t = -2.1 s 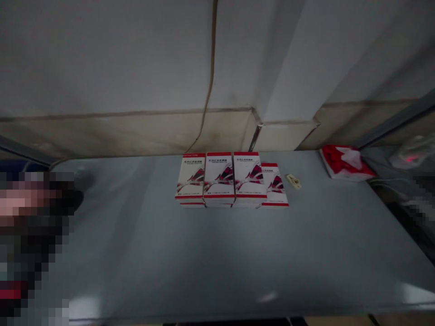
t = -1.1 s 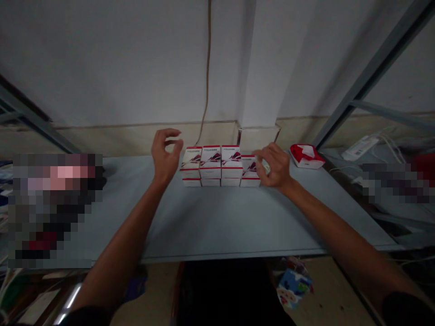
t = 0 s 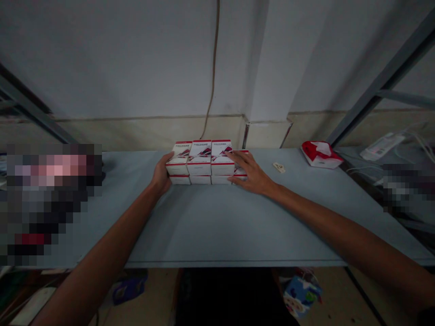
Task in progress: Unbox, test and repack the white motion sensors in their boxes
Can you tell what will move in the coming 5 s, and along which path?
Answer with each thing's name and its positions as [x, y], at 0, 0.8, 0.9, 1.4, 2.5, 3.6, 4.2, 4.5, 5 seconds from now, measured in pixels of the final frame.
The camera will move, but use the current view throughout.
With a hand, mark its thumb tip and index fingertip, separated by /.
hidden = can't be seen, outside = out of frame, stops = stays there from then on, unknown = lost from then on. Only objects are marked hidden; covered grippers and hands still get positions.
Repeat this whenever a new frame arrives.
left hand: [174, 153]/[185, 154] [235, 203]/[238, 205] [237, 203]/[239, 203] [233, 202]/[235, 199] [227, 196]/[230, 194] [237, 198]/[238, 200] [243, 206]/[239, 202] [241, 203]/[238, 200] [237, 196]/[236, 196]
right hand: [228, 180]/[226, 153] [276, 177]/[265, 174] [274, 180]/[263, 176] [275, 165]/[274, 159] [271, 170]/[268, 174] [239, 198]/[243, 223] [239, 202]/[243, 221] [239, 200]/[244, 215] [242, 194]/[244, 203]

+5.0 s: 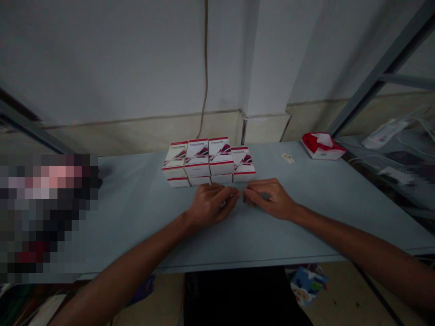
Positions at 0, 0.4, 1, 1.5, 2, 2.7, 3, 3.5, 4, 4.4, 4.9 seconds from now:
red and white sensor box: [243, 164] [243, 164] [246, 163] [231, 169] [246, 182] [235, 174] [237, 176] [234, 174] [239, 180] [228, 192] [217, 201]
white motion sensor: hidden hidden hidden hidden hidden hidden hidden hidden hidden [259, 176] [274, 187]
clear plastic bag: hidden hidden hidden hidden hidden hidden hidden hidden hidden [266, 175] [280, 186]
left hand: [238, 196]/[237, 196] [222, 187]/[218, 189] [221, 184]/[214, 191] [237, 207]/[230, 161] [227, 190]/[252, 179] [216, 186]/[237, 171] [216, 187]/[236, 173] [212, 186]/[233, 168] [218, 190]/[238, 172] [216, 211]/[225, 186] [206, 218]/[213, 194]
right hand: [244, 193]/[246, 202] [264, 162]/[261, 167] [252, 174]/[247, 157] [252, 192]/[252, 177] [266, 174]/[256, 162] [278, 168]/[262, 171] [265, 170]/[276, 182] [260, 179]/[254, 167] [259, 175]/[259, 177] [282, 164]/[284, 173] [297, 174]/[297, 179]

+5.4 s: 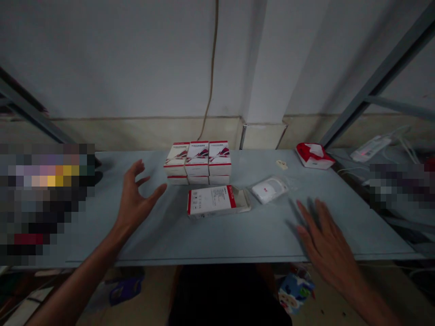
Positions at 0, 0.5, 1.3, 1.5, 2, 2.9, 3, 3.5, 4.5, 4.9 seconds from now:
red and white sensor box: [213, 200] [213, 200] [213, 200] [213, 200] [213, 200] [216, 188] [216, 185] stops
red and white sensor box: [177, 159] [177, 159] [188, 151] stops
red and white sensor box: [198, 158] [198, 158] [208, 152] stops
red and white sensor box: [220, 158] [220, 158] [229, 152] stops
red and white sensor box: [178, 181] [178, 181] [189, 171] stops
red and white sensor box: [198, 180] [198, 180] [207, 173] stops
red and white sensor box: [220, 180] [220, 180] [227, 173] [228, 172] [228, 172] [232, 172] stops
white motion sensor: [268, 190] [268, 190] [268, 190] [268, 190] [268, 190] [268, 190] [271, 190] [268, 200] [250, 221] [266, 216]
clear plastic bag: [272, 189] [272, 189] [272, 189] [272, 189] [272, 189] [273, 188] [273, 189] [271, 195] [238, 208] [220, 211]
left hand: [167, 183]/[143, 158] [182, 180]/[167, 157] [195, 168]/[191, 162] [196, 167]/[192, 161] [194, 167]/[191, 163] [205, 198]/[216, 190] [206, 195]/[215, 186] [222, 208]/[225, 200] [224, 192]/[217, 210] [201, 207]/[196, 224]
right hand: [299, 224]/[302, 199] [308, 270]/[287, 258] [224, 169]/[223, 145] [223, 168]/[226, 146] [222, 167]/[226, 146] [285, 177]/[287, 171] [283, 178]/[283, 176] [278, 184]/[283, 192] [264, 201]/[256, 198] [281, 195]/[275, 195]

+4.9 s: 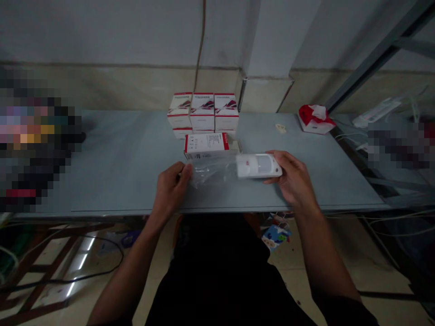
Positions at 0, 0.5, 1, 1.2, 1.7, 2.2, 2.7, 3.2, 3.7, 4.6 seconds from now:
white motion sensor: [258, 166] [242, 137] [216, 82] [190, 73] [191, 70] [195, 92] [204, 111] [190, 99] [216, 112] [246, 145]
clear plastic bag: [213, 169] [210, 160] [210, 160] [210, 160] [210, 160] [210, 160] [210, 160] [210, 160] [210, 160] [219, 163]
left hand: [193, 164]/[189, 181] [235, 161]/[218, 118] [219, 127]/[221, 87] [193, 135]/[188, 92] [180, 117]/[178, 83] [173, 88]/[189, 92] [172, 82]/[203, 104] [170, 92]/[198, 120] [212, 126]/[215, 137] [233, 179]/[239, 129]
right hand: [276, 153]/[270, 154] [268, 118]/[259, 123] [251, 102]/[247, 118] [301, 74]/[295, 95] [348, 79]/[331, 94] [360, 86]/[341, 97] [369, 84]/[340, 103] [332, 86]/[309, 105] [253, 131]/[244, 114] [249, 132]/[248, 142]

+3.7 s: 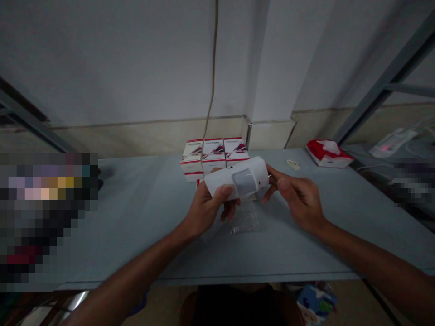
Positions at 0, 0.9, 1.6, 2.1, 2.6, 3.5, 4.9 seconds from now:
white motion sensor: [238, 181] [266, 200] [266, 190] [265, 179] [268, 189] [251, 203] [247, 215]
clear plastic bag: [238, 221] [235, 213] [245, 200] [241, 191] [253, 195] [248, 206] [246, 209]
left hand: [230, 184]/[231, 188] [253, 231]/[255, 177] [256, 218]/[258, 180] [251, 207]/[248, 172] [256, 223]/[253, 181] [262, 226]/[256, 179] [247, 199]/[238, 177]
right hand: [273, 183]/[259, 163] [264, 177]/[264, 185] [274, 170]/[270, 171] [282, 169]/[282, 166] [278, 173]/[274, 170] [265, 214]/[258, 189] [251, 223]/[245, 181]

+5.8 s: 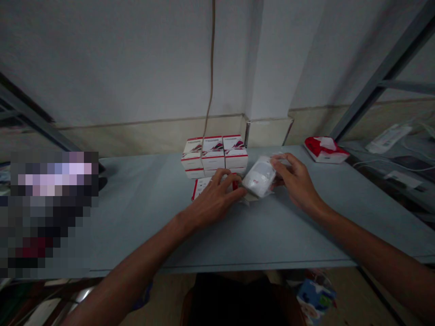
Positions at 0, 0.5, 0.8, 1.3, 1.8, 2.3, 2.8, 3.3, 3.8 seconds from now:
red and white sensor box: [211, 188] [214, 188] [216, 190] [225, 188] [232, 189] [231, 192] [240, 193] [244, 199] [235, 188]
white motion sensor: [260, 177] [255, 173] [246, 178] hidden hidden hidden hidden hidden hidden
clear plastic bag: [264, 176] [262, 172] [255, 175] hidden hidden hidden hidden hidden hidden
left hand: [233, 196]/[244, 196] [241, 194]/[246, 189] [244, 193]/[245, 190] [247, 200]/[247, 200] [250, 210]/[254, 197] [246, 197]/[247, 183] [257, 207]/[249, 180] [265, 226]/[253, 179] [247, 199]/[240, 175]
right hand: [270, 160]/[271, 161] [266, 168]/[270, 170] [258, 181]/[252, 184] [261, 204]/[244, 189] [267, 217]/[287, 170] [264, 213]/[274, 179] [264, 209]/[262, 179] [266, 213]/[249, 189] [241, 214]/[253, 160]

